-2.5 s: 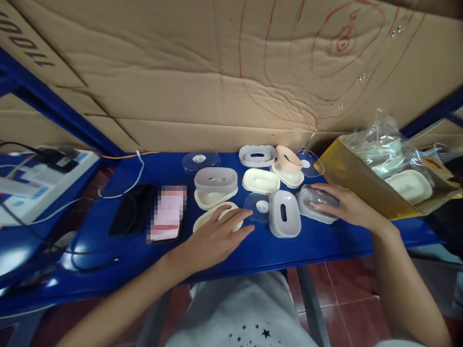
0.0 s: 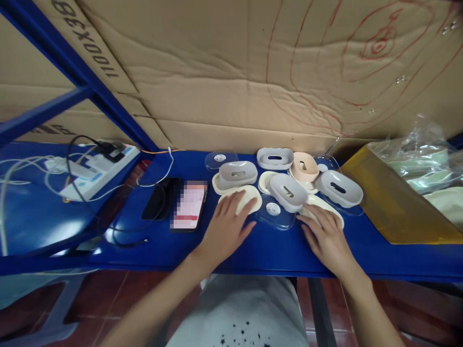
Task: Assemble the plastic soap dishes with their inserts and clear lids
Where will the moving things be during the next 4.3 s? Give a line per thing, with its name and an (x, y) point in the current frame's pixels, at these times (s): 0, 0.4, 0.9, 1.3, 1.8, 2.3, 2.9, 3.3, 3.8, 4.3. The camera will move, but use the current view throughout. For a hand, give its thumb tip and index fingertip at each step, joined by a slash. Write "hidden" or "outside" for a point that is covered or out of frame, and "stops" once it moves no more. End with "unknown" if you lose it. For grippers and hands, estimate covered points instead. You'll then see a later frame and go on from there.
cream soap dish base: (240, 200) (236, 228) (258, 244) (255, 255) (255, 250) (252, 248) hidden hidden hidden hidden
grey slotted insert: (287, 191) (287, 191) (281, 190) (262, 239) (256, 246) (252, 244) (253, 242) (256, 238) (248, 223) (239, 208)
clear lid with sticker: (276, 212) (276, 212) (276, 212) (276, 212) (276, 212) (276, 212) (264, 229) (254, 233) (247, 219) (239, 206)
cream soap dish base: (266, 181) (266, 181) (266, 181) (266, 181) (266, 181) (266, 181) (266, 181) (266, 181) (266, 181) (279, 218)
cream soap dish base: (324, 212) (306, 214) stops
left hand: (253, 219)/(257, 201) (226, 244)/(228, 237) (246, 259)/(250, 239) (241, 261)/(238, 230) (242, 262)/(249, 242) (241, 261)/(244, 237) (243, 261)/(236, 226) (245, 257)/(244, 226) (238, 239)/(235, 215) (233, 226)/(230, 204)
right hand: (307, 228)/(296, 218) (280, 227)/(274, 214) (276, 212)/(273, 197) (282, 266)/(268, 254) (280, 270)/(265, 262) (280, 259)/(268, 245) (277, 249)/(274, 221) (268, 257)/(262, 232) (278, 224)/(272, 200) (296, 246)/(284, 244)

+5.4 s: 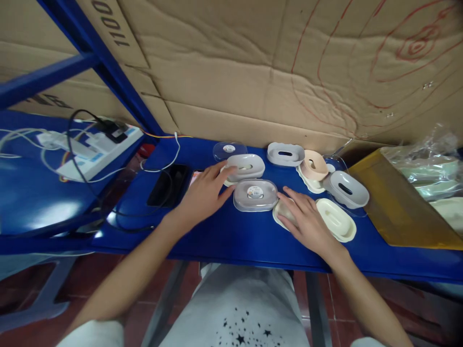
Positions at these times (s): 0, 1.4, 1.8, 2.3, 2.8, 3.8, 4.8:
cream soap dish base: (287, 214) (272, 245) (270, 242) (268, 240) stops
grey slotted insert: (245, 167) (272, 238) (270, 239) stops
clear lid with sticker: (356, 210) (356, 210) (356, 210) (356, 210) (351, 207) (342, 201) (304, 209)
left hand: (233, 186)/(235, 168) (251, 261)/(259, 234) (254, 257)/(260, 235) (255, 258)/(260, 236) (252, 254)/(258, 233) (254, 255)/(259, 231) (253, 255)/(257, 227)
right hand: (281, 216)/(276, 195) (289, 259)/(284, 242) (288, 260)/(280, 247) (285, 260)/(279, 244) (338, 199)/(347, 184) (359, 218)/(356, 212) (305, 230)/(309, 214)

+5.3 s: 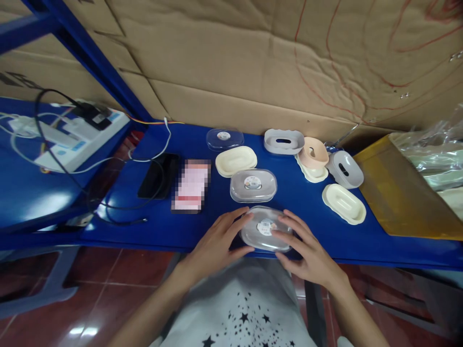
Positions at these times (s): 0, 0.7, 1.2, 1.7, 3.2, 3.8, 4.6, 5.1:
grey slotted insert: (253, 186) (253, 186) (258, 185) (280, 167) stops
clear lid with sticker: (253, 183) (253, 183) (258, 182) (280, 163) stops
grey slotted insert: (265, 231) (264, 232) (262, 224) (273, 193) (262, 191) stops
clear lid with sticker: (265, 227) (264, 228) (262, 221) (273, 189) (262, 187) stops
cream soap dish base: (236, 161) (236, 161) (236, 161) (236, 161) (236, 161) (237, 164) (233, 232) (248, 247)
peach slotted insert: (314, 152) (314, 152) (314, 152) (314, 152) (314, 152) (314, 154) (291, 228) (255, 235)
left hand: (252, 249)/(252, 214) (251, 246)/(254, 216) (246, 217)/(246, 191) (207, 205)/(200, 180) (231, 175)/(235, 160) (235, 178)/(233, 159) (221, 252)/(227, 224) (235, 254)/(243, 218)
right hand: (280, 252)/(271, 234) (277, 250)/(267, 235) (276, 241)/(264, 226) (283, 210)/(276, 191) (303, 176)/(296, 167) (306, 167)/(309, 159) (304, 261)/(301, 250) (269, 265)/(265, 254)

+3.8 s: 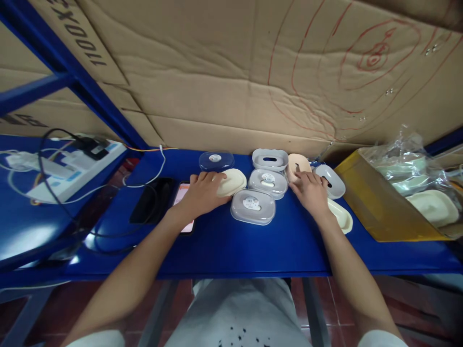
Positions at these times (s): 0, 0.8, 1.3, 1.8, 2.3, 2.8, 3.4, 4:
cream soap dish base: (229, 183) (226, 252) (241, 267) (243, 256) (250, 247) (248, 245) hidden hidden
peach slotted insert: (299, 169) (282, 242) (248, 252) (243, 252) (249, 244) (247, 243) (251, 245) (245, 243)
clear lid with sticker: (216, 160) (216, 160) (216, 160) (216, 160) (216, 160) (229, 190) (251, 240) (245, 240)
left hand: (228, 196)/(224, 178) (214, 274)/(220, 244) (229, 275)/(235, 236) (228, 272)/(234, 240) (218, 234)/(227, 210) unknown
right hand: (293, 181)/(295, 174) (297, 276)/(293, 264) (264, 284)/(258, 272) (263, 275)/(248, 270) (264, 271)/(252, 261) (270, 262)/(267, 243) (263, 269)/(262, 248) (267, 262)/(255, 251)

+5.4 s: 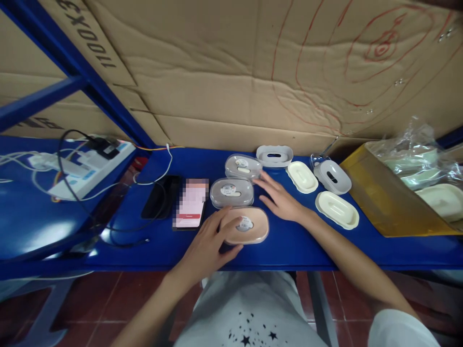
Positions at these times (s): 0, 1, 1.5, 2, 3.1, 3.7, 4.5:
grey slotted insert: (243, 169) (232, 157) stops
clear lid with sticker: (243, 165) (232, 154) stops
peach slotted insert: (245, 227) (245, 206) stops
clear lid with sticker: (245, 224) (245, 203) (243, 201) stops
cream soap dish base: (302, 176) (302, 176) (302, 178) (284, 224) (269, 242) stops
grey slotted insert: (274, 155) (269, 155) (269, 155) (269, 155) (285, 161) (301, 166) (295, 170)
left hand: (236, 241)/(241, 220) (240, 219)/(242, 199) (241, 225)/(251, 210) (266, 257)/(273, 243) (254, 256)/(258, 244) (254, 255)/(260, 240) (259, 265)/(260, 235)
right hand: (263, 195)/(255, 178) (281, 173)/(278, 161) (296, 192)/(295, 181) (297, 242)/(287, 228) (303, 166)/(301, 166) (310, 169)/(312, 159) (276, 203)/(274, 201)

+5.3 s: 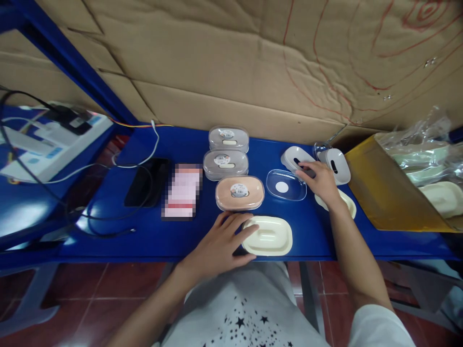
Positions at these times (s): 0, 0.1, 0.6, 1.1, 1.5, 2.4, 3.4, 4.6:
grey slotted insert: (298, 161) (298, 160) (307, 154) (269, 233) (265, 234) hidden (265, 235) (290, 196)
clear lid with sticker: (286, 185) (286, 185) (286, 185) (286, 185) (286, 185) (287, 200) (265, 231) (291, 192)
right hand: (297, 170)/(297, 165) (296, 169)/(296, 167) (311, 169)/(310, 164) (278, 256)/(271, 247) (276, 256)/(267, 245) (305, 199)/(304, 183) (276, 256)/(268, 235) (295, 212)/(292, 193)

